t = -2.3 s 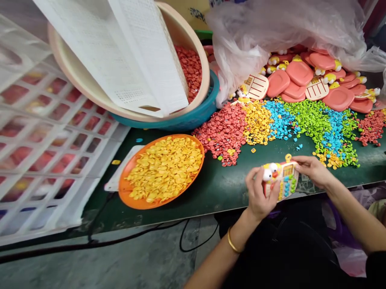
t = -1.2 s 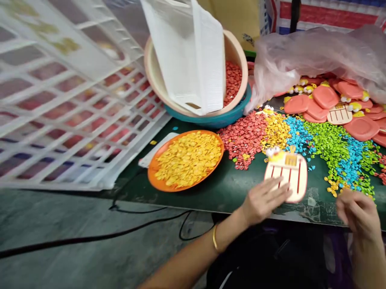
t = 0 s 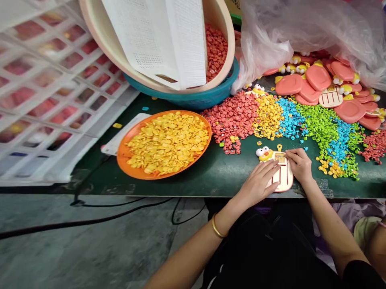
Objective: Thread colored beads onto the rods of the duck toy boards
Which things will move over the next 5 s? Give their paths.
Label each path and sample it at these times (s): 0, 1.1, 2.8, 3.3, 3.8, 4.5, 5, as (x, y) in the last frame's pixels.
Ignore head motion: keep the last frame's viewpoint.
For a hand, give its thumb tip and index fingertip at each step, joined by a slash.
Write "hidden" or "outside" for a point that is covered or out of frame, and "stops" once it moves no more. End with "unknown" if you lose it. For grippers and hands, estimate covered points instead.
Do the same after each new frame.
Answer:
duck toy board: (280, 171) (279, 172) (277, 177) (275, 179) (277, 172) (275, 179) (276, 173)
left hand: (279, 184)/(282, 168) (280, 186)/(285, 168) (279, 183)/(272, 170) (278, 180)/(275, 164) (277, 180)/(271, 171) (278, 183)/(274, 165) (277, 182)/(277, 167)
right hand: (287, 155)/(282, 155) (242, 154)/(241, 156) (245, 146)/(244, 144) (259, 144)/(256, 140) (287, 155)/(282, 155) (258, 150)/(253, 151) (284, 151)/(281, 151)

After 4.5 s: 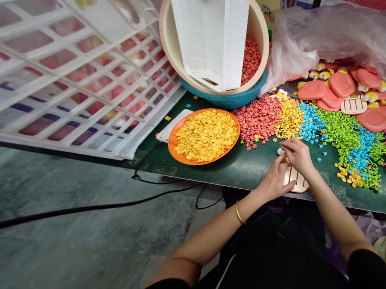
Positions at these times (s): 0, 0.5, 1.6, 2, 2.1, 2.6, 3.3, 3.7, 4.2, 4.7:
duck toy board: (296, 175) (297, 171) (296, 169) (296, 171) (296, 172) (297, 169) (296, 170) (293, 169) (292, 163) (291, 164)
left hand: (295, 181)/(293, 163) (295, 180)/(295, 165) (293, 175)/(291, 163) (292, 175)/(290, 163) (292, 175)/(294, 164) (292, 174)/(295, 167) (291, 173)/(291, 171) (291, 172)/(290, 167) (288, 166)/(291, 156) (290, 170)/(295, 162)
right hand: (279, 148)/(274, 148) (303, 151)/(299, 151) (306, 161)/(301, 160) (284, 141)/(282, 142) (284, 138)/(283, 139) (306, 155)/(300, 154) (304, 152)/(303, 155) (296, 159)/(290, 158) (300, 145)/(299, 148) (300, 154)/(294, 153)

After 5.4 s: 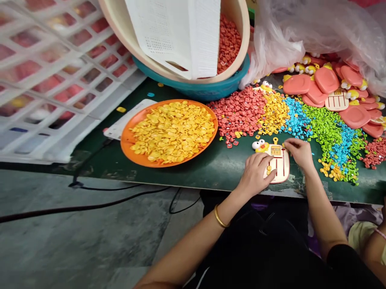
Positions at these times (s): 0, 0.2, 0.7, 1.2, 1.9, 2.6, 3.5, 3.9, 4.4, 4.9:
left hand: (274, 169)/(274, 158) (274, 169)/(271, 159) (275, 171)/(281, 161) (279, 171)/(280, 158) (278, 171)/(286, 167) (283, 172)/(288, 161) (282, 171)/(278, 164) (284, 171)/(278, 165) (284, 173)/(284, 162) (286, 179)/(281, 161)
right hand: (284, 140)/(281, 142) (284, 152)/(278, 153) (293, 132)/(290, 132) (288, 153)/(282, 151) (287, 152)/(283, 153) (301, 147)/(298, 145) (285, 152)/(278, 151) (282, 160)/(273, 159) (303, 153)/(300, 151) (282, 159)/(277, 158)

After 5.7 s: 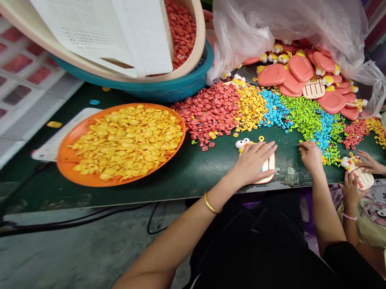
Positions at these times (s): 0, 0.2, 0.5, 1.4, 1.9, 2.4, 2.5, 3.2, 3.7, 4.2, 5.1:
duck toy board: (262, 163) (262, 163) (261, 164) (262, 163) (262, 163) (262, 162) (262, 162) (261, 163) (260, 163) (254, 160) (255, 163)
left hand: (273, 171)/(276, 151) (273, 166)/(277, 157) (271, 163)/(268, 162) (274, 170)/(267, 144) (275, 172)/(266, 145) (277, 175)/(273, 153) (276, 174)/(274, 159) (260, 157)/(264, 143) (257, 153)/(264, 148) (273, 176)/(278, 182) (248, 158)/(234, 141)
right hand: (302, 149)/(296, 148) (289, 148)/(286, 145) (268, 147)/(264, 146) (267, 150)/(264, 150) (273, 144)/(272, 145) (290, 143)/(286, 138) (304, 139)/(300, 136) (267, 146)/(259, 147) (293, 140)/(289, 140) (272, 178)/(267, 174) (269, 149)/(264, 148)

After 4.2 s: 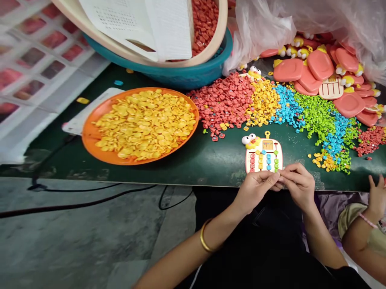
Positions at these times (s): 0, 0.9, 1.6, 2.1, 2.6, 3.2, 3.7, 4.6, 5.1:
duck toy board: (264, 157) (263, 159) (270, 168) hidden hidden hidden hidden hidden hidden
duck toy board: (288, 70) (288, 70) (288, 70) (288, 70) (291, 51) (263, 169) (265, 169) stops
left hand: (282, 175)/(285, 182) (256, 153)/(244, 134) (265, 173)/(246, 152) (283, 112)/(284, 102) (281, 62)/(283, 57) (259, 174)/(248, 152) (265, 172)/(264, 156) (265, 173)/(264, 160) (264, 172)/(264, 160)
right hand: (280, 177)/(275, 172) (278, 146)/(273, 144) (285, 152)/(279, 151) (365, 163)/(357, 158) (314, 196)/(303, 199) (268, 155)/(270, 144) (274, 144)/(271, 146) (277, 145)/(275, 147) (282, 148)/(279, 150)

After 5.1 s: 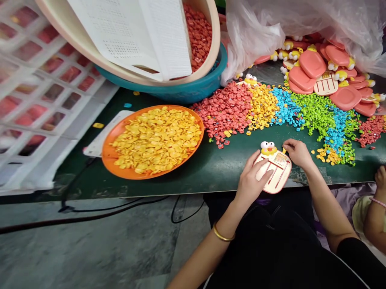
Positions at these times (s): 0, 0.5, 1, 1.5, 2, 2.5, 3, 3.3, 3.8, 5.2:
duck toy board: (274, 169) (274, 170) (268, 168) (269, 168) (268, 168) (273, 162) (272, 169) (272, 169) (270, 163) (269, 162)
left hand: (270, 170)/(269, 160) (271, 171)/(270, 161) (265, 169)/(255, 153) (265, 168)/(258, 154) (266, 168)/(259, 153) (278, 172)/(277, 156) (273, 172)/(273, 159) (272, 172)/(274, 159) (270, 172)/(272, 158) (272, 171)/(265, 160)
right hand: (284, 146)/(282, 148) (285, 147)/(283, 149) (282, 143)/(281, 145) (284, 144)/(282, 146) (283, 143)/(280, 145) (266, 130)/(263, 133) (245, 133)/(241, 136) (241, 131)/(238, 131) (274, 137)/(270, 137) (282, 138)/(278, 138)

